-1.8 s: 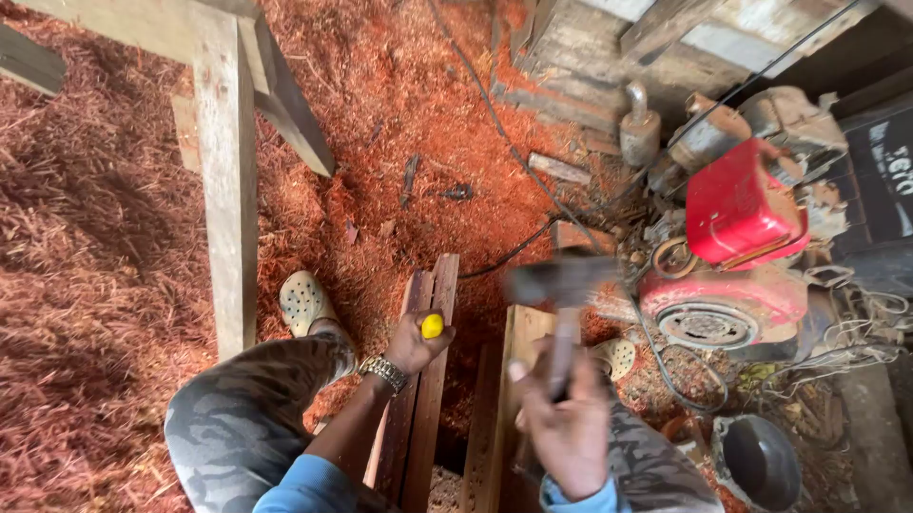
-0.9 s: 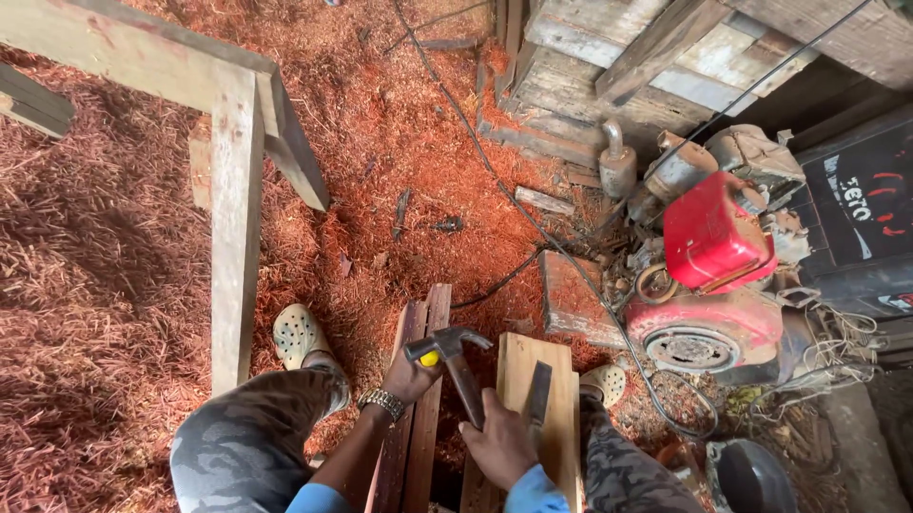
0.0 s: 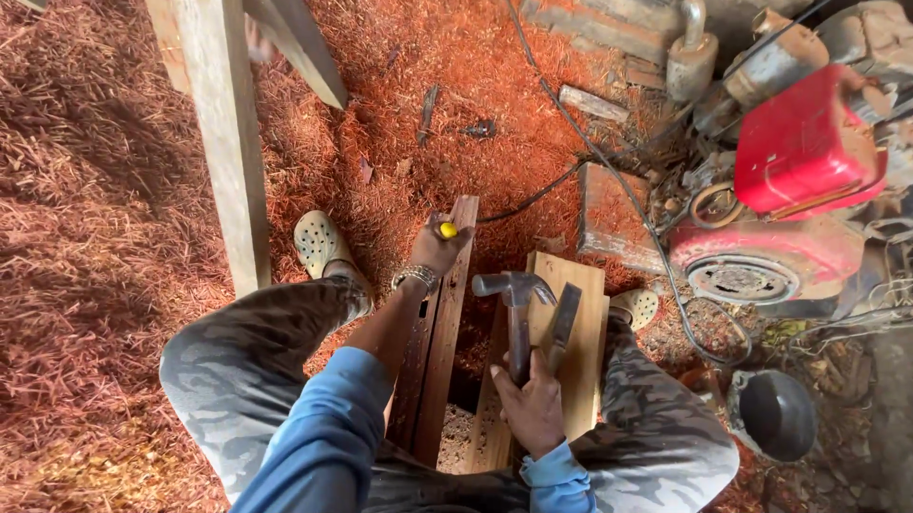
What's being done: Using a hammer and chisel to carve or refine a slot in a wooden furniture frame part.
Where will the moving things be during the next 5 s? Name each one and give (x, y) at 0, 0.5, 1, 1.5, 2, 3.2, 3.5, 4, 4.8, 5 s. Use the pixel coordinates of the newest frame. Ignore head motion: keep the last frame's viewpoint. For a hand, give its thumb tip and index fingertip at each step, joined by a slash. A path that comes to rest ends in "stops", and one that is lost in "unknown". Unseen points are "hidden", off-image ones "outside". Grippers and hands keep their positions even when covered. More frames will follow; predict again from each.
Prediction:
claw hammer: (518, 322) (530, 318) (462, 389) (450, 424) (453, 389) (462, 407) (466, 400) (486, 402) (439, 400) (453, 412)
narrow yellow-handled chisel: (447, 229) (460, 279) (430, 357) (426, 359) hidden hidden (397, 285) (406, 321) (402, 365) (406, 367)
left hand: (474, 235)/(462, 246) (472, 293)/(470, 289) (442, 365)/(443, 355) (441, 351)/(437, 343) (431, 348)/(431, 338) (387, 364)/(402, 361) (421, 295)/(432, 269) (426, 328)/(431, 315) (417, 369)/(426, 345) (414, 371)/(425, 350)
right hand: (494, 368)/(510, 358) (497, 367)/(516, 354) (471, 400)/(484, 396) (472, 420)/(471, 397) (479, 394)/(486, 384) (481, 411)/(483, 396) (481, 406)/(484, 389) (489, 403)/(495, 395) (480, 395)/(483, 389) (466, 404)/(474, 404)

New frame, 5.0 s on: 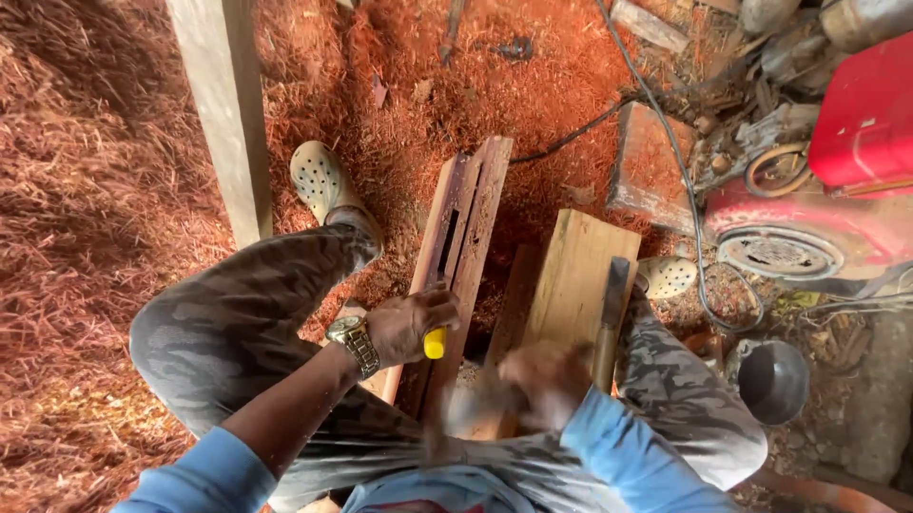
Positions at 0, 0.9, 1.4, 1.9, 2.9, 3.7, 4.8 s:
claw hammer: (488, 399) (484, 424) (465, 411) (473, 417) (526, 377) (517, 362) (529, 358)
narrow yellow-handled chisel: (435, 341) (436, 330) (446, 300) (431, 328) (457, 185) (472, 146) (475, 158)
left hand: (443, 346)/(456, 324) (438, 327)/(458, 300) (462, 287)/(468, 273) (425, 333)/(453, 316) (497, 186)/(479, 190) (503, 161)/(490, 161) (494, 163)/(478, 160)
right hand: (501, 391)/(511, 393) (501, 394)/(507, 375) (489, 409)/(491, 392) (492, 419)/(495, 399) (518, 386)/(537, 370) (503, 377)/(521, 368) (510, 363)/(525, 370)

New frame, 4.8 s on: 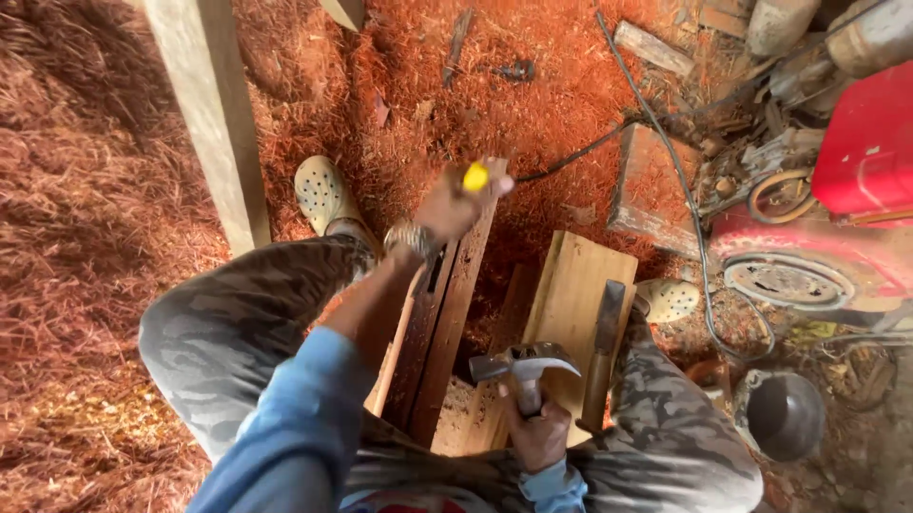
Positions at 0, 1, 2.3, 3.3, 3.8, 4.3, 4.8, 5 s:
claw hammer: (526, 385) (544, 360) (609, 212) (498, 172) (516, 215) (603, 277) (604, 305) (596, 307)
narrow yellow-handled chisel: (475, 178) (473, 159) (472, 155) (469, 171) (461, 242) (461, 203) (445, 171) (461, 187)
left hand: (494, 184)/(479, 179) (487, 161)/(486, 164) (468, 151)/(467, 152) (491, 175)/(486, 175) (486, 238)/(480, 220) (481, 205)/(469, 205) (464, 179)/(469, 186) (493, 195)/(472, 204)
right hand: (506, 389)/(522, 396) (513, 380)/(528, 374) (573, 263)/(600, 248) (538, 196)/(535, 142) (544, 263)/(541, 202) (574, 319)/(609, 279) (570, 347)/(606, 312) (562, 348)/(598, 311)

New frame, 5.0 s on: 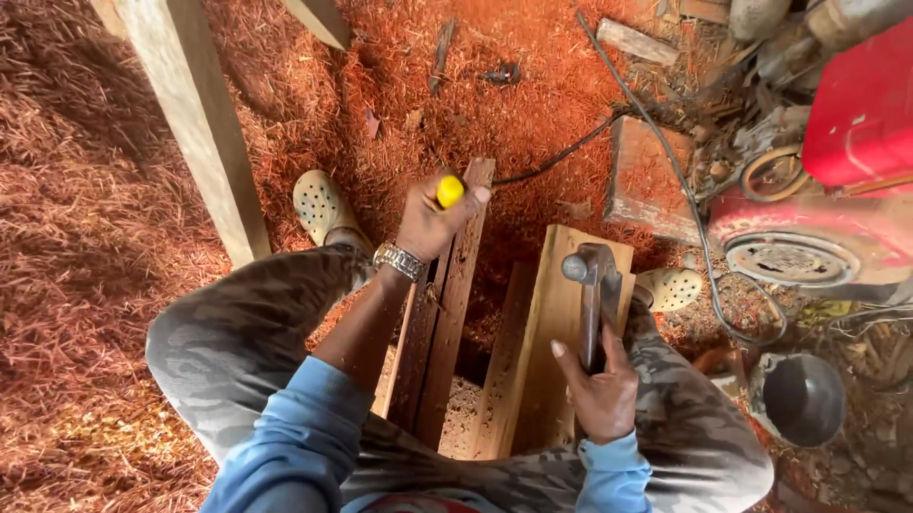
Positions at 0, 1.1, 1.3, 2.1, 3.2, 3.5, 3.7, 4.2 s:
claw hammer: (591, 302) (589, 309) (594, 306) (506, 198) (585, 198) (592, 256) (590, 267) (642, 192)
left hand: (481, 197)/(462, 207) (492, 194)/(477, 203) (489, 194)/(478, 199) (484, 206)/(476, 197) (454, 206)/(465, 206) (494, 187)/(486, 192) (478, 204)/(468, 212) (481, 198)/(473, 199)
right hand: (558, 345)/(593, 307) (558, 348)/(589, 311) (563, 342)/(594, 305) (540, 242)/(531, 186) (554, 254)/(593, 203) (559, 290)/(597, 245) (557, 305)/(590, 266) (585, 249)/(636, 204)

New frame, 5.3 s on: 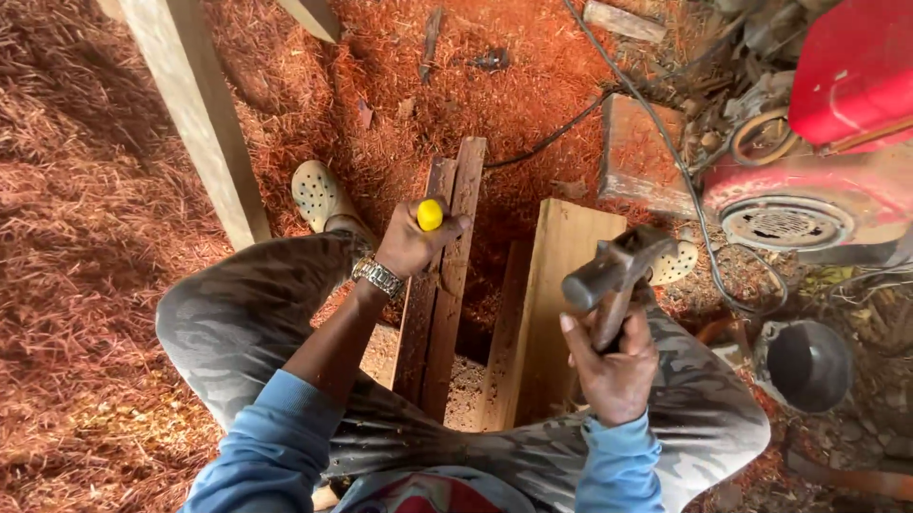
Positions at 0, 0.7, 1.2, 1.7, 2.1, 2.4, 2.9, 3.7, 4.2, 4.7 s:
claw hammer: (616, 296) (594, 302) (505, 270) (518, 272) (524, 285) (477, 293) (493, 274) (479, 286) (529, 305) (551, 305)
narrow yellow-handled chisel: (429, 215) (445, 220) (462, 251) (455, 246) (450, 242) (440, 272) (444, 252) (441, 246) (439, 241) (430, 337)
left hand: (468, 225)/(442, 233) (466, 222)/(456, 224) (462, 237)/(481, 230) (470, 258)/(469, 245) (433, 233)/(450, 236) (439, 241)/(457, 241) (442, 219)/(461, 229) (460, 275)/(457, 274) (463, 237)/(458, 243) (435, 337)/(459, 330)
right hand: (569, 319)/(596, 315) (546, 331)/(574, 329) (510, 318)/(529, 285) (506, 315)/(533, 274) (507, 317)/(529, 277) (495, 331)/(504, 285) (503, 329)/(518, 289) (486, 335)/(501, 305) (506, 341)/(535, 328) (523, 345)/(546, 332)

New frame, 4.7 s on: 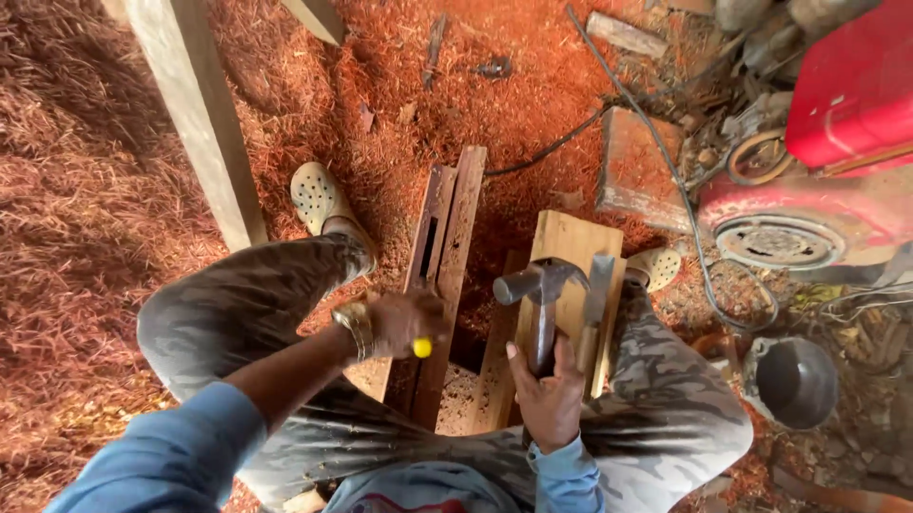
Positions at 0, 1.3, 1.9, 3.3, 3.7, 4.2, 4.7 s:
claw hammer: (544, 316) (655, 344) (663, 274) (593, 319) (572, 292) (558, 284) (558, 285)
narrow yellow-handled chisel: (422, 346) (574, 309) stops
wide wooden-handled chisel: (593, 322) (617, 298) (500, 225) (484, 227) stops
left hand: (428, 346)/(451, 339) (458, 377)/(438, 369) (499, 256)/(521, 238) (497, 272)/(498, 230) (496, 269)/(501, 234) (492, 277)/(500, 232) (483, 273)/(498, 235)
right hand: (515, 356)/(538, 343) (608, 341)/(628, 347) (584, 303)/(608, 295) (542, 340)/(560, 327) (523, 320)/(543, 308) (517, 313)/(540, 300) (519, 313)/(544, 301)

